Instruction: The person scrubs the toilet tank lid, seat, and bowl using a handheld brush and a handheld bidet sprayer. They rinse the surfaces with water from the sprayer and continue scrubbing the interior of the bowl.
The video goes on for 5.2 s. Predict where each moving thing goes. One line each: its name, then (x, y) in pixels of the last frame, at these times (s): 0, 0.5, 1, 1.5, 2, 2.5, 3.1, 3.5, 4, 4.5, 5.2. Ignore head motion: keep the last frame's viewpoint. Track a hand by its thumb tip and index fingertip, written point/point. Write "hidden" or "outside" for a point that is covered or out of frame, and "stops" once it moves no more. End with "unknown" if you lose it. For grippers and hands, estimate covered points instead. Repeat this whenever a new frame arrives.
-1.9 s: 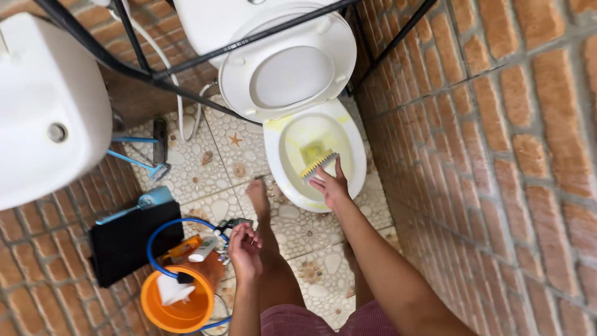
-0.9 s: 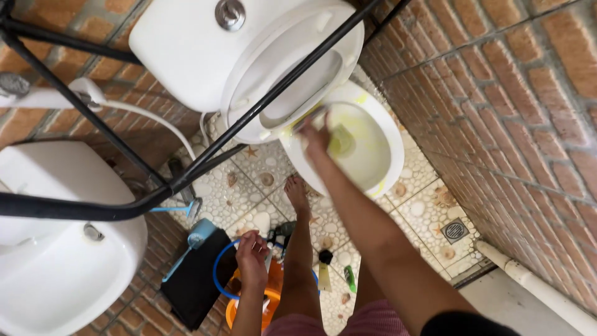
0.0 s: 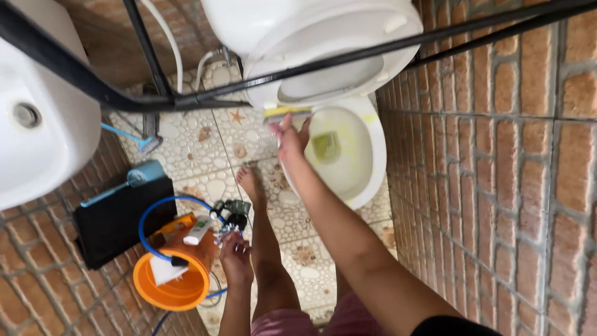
yellow and grey scrub brush: (287, 115) (356, 106) (346, 105) (337, 104) (342, 78) (357, 73) (356, 90) (361, 90) (295, 123) (275, 115) (324, 71)
left hand: (234, 236)/(235, 235) (243, 246)/(246, 245) (238, 249)/(241, 245) (234, 251)/(238, 248) (228, 250)/(232, 246) (216, 248)/(220, 246) (229, 251)/(233, 249) (236, 253)/(239, 250) (236, 257)/(239, 253) (229, 260)/(232, 257) (228, 259)/(230, 258)
right hand: (288, 119)/(313, 120) (344, 120)/(358, 97) (343, 118)/(344, 95) (329, 122)/(332, 97) (348, 71)/(323, 69) (369, 66)/(343, 57) (351, 109)/(347, 87) (363, 109)/(357, 86) (284, 137)/(299, 110) (280, 124)/(274, 111) (320, 87)/(325, 69)

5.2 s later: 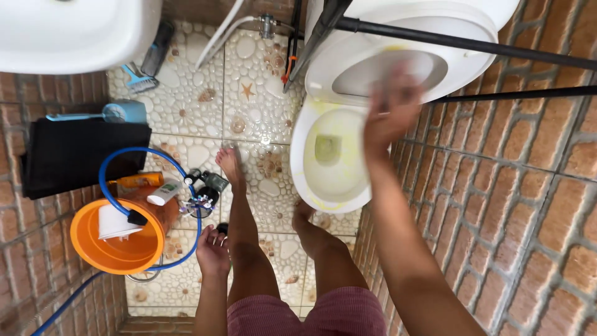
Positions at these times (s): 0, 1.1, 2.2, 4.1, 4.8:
yellow and grey scrub brush: (396, 73) (480, 132) (390, 206) (346, 210) (277, 191)
left hand: (208, 227)/(210, 227) (241, 214)/(246, 213) (241, 217)/(246, 216) (200, 212)/(206, 212) (193, 216)/(198, 216)
right hand: (381, 86)/(403, 71) (470, 130)/(512, 113) (388, 218)/(395, 195) (334, 218)/(335, 219) (315, 201)/(326, 198)

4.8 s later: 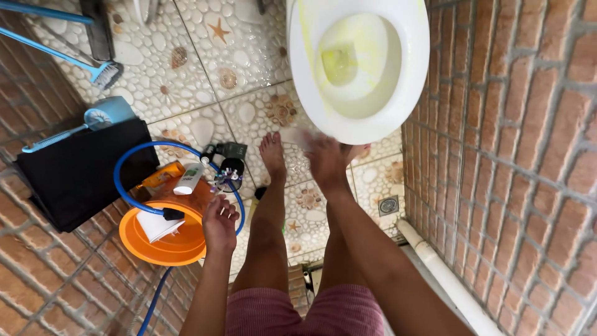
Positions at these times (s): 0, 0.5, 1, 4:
yellow and grey scrub brush: (300, 137) (373, 128) (345, 128) (312, 57)
left hand: (218, 199)/(224, 196) (224, 202)/(229, 200) (226, 198)/(231, 196) (292, 218)/(295, 214)
right hand: (352, 132)/(363, 123) (368, 138)/(383, 128) (379, 138)/(374, 137) (316, 78)/(312, 57)

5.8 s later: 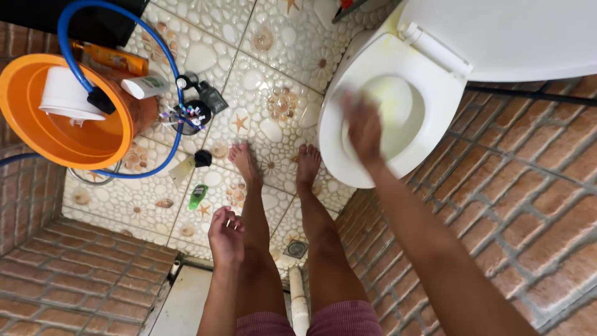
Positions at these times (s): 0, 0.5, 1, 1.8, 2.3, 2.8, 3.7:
yellow and grey scrub brush: (349, 103) (336, 132) (348, 145) (359, 163) (364, 170) (371, 171) (395, 163)
left hand: (221, 210)/(227, 208) (219, 202)/(224, 201) (218, 189)/(224, 188) (228, 179)/(233, 179) (234, 187)/(239, 187) (235, 190)/(240, 189) (240, 194)/(245, 193)
right hand: (356, 114)/(348, 106) (326, 150)/(339, 137) (331, 149)/(353, 141) (366, 175)/(370, 160) (344, 172)/(362, 164) (354, 176)/(371, 167) (399, 167)/(399, 166)

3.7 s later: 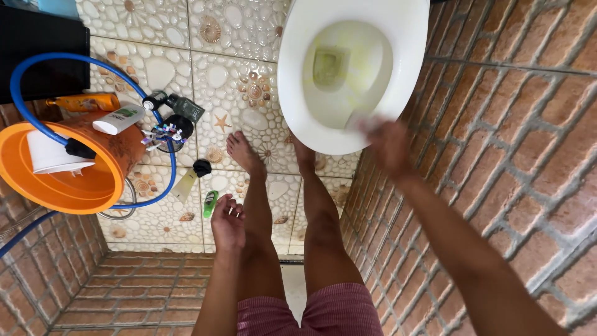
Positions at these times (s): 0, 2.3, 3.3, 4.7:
yellow and grey scrub brush: (364, 124) (293, 69) (423, 17) (424, 35)
left hand: (223, 201)/(229, 198) (196, 207)/(200, 207) (175, 193)/(180, 193) (190, 213)/(194, 212)
right hand: (367, 128)/(371, 125) (298, 85)/(289, 65) (401, 26)/(429, 19) (405, 40)/(432, 24)

